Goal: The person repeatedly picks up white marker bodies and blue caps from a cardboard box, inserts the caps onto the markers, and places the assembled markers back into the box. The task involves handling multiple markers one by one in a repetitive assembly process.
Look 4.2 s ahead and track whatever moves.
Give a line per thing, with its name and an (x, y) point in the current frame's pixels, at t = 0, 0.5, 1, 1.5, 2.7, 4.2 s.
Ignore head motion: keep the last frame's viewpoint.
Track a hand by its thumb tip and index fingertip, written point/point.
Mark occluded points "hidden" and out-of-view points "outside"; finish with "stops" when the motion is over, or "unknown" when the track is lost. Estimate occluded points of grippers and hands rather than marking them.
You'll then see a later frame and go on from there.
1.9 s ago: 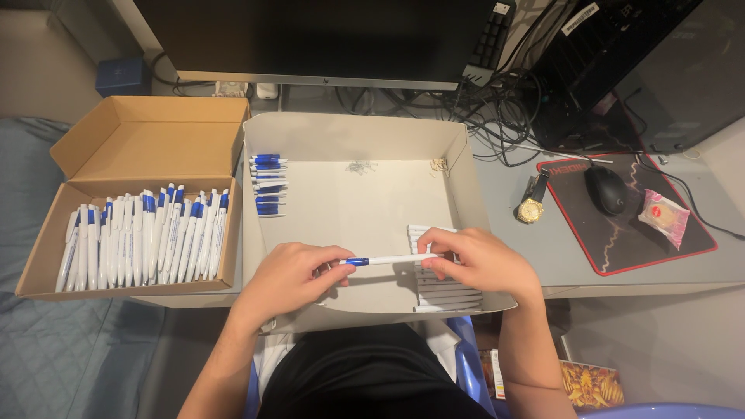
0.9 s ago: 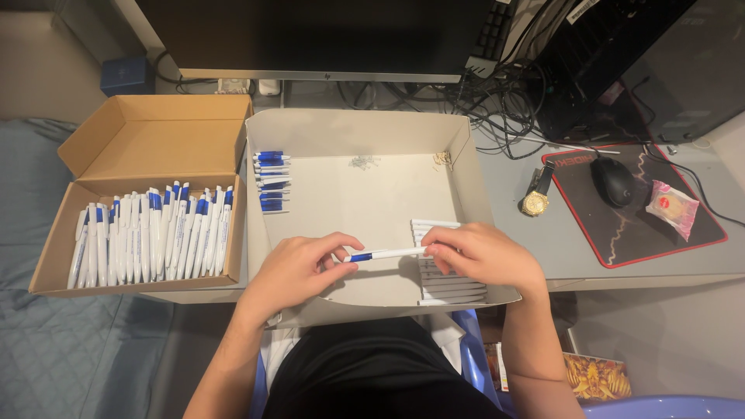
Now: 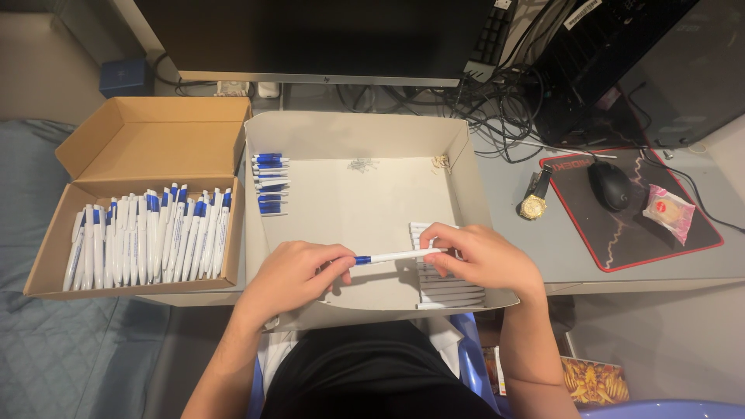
left hand: (349, 258)/(353, 277) (358, 276)/(364, 251) (348, 270)/(358, 258) (347, 265)/(357, 268) (348, 267)/(362, 260) (346, 271)/(360, 259)

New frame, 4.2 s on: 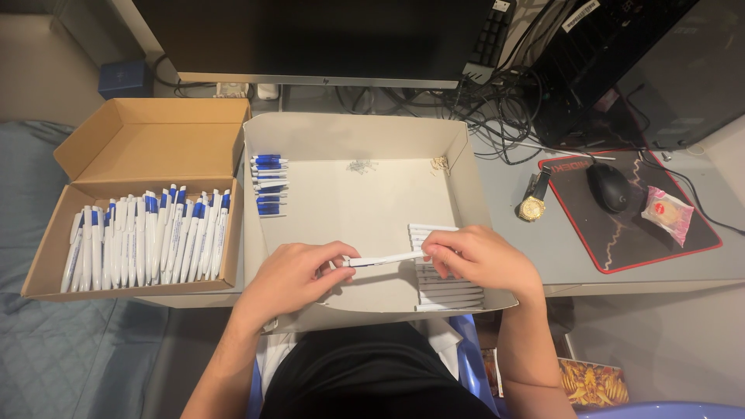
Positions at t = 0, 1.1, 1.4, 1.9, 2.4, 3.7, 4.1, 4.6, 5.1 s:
blue and white pen cap: (359, 262) (357, 249) (345, 230) (345, 153) (356, 155) hidden (445, 142) (305, 153) (280, 161)
left hand: (344, 272)/(359, 260) (342, 255)/(354, 256) (324, 241)/(336, 231) (322, 166)/(332, 157) (336, 160)/(348, 154) (422, 141)/(428, 151) (404, 142)/(418, 147) (264, 153)/(277, 159) (250, 163)/(256, 175)
right hand: (433, 247)/(432, 264) (435, 254)/(426, 253) (436, 250)/(428, 250) (439, 251)/(428, 248) (439, 250)/(432, 249) (436, 248)/(438, 248) (435, 250)/(436, 247) (434, 254)/(431, 252) (430, 255)/(429, 255)

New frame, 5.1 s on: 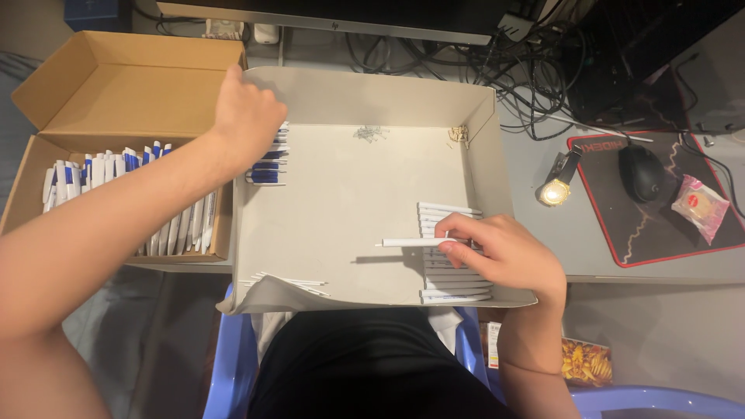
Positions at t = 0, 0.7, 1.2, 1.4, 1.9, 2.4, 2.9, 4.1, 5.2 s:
white pen barrel: (417, 242) (417, 243) (418, 237) (418, 239) (418, 246) hidden hidden hidden (400, 148)
thin white ink refill: hidden hidden hidden hidden hidden hidden (374, 232) (297, 275) (300, 284)
left hand: (247, 124)/(254, 138) (250, 135)/(258, 138) (351, 251)/(375, 211) (383, 258)/(374, 246) (380, 250)/(372, 257) (381, 246)/(383, 254) (338, 236)/(362, 235) (274, 250)/(276, 261) (277, 242)/(279, 247)
right hand: (445, 246)/(443, 244) (447, 247)/(439, 247) (450, 241)/(439, 243) (450, 243)/(441, 245) (443, 248)/(439, 244) (404, 259)/(392, 240) (390, 233)/(393, 240) (393, 141)/(389, 137) (406, 158)/(400, 150)

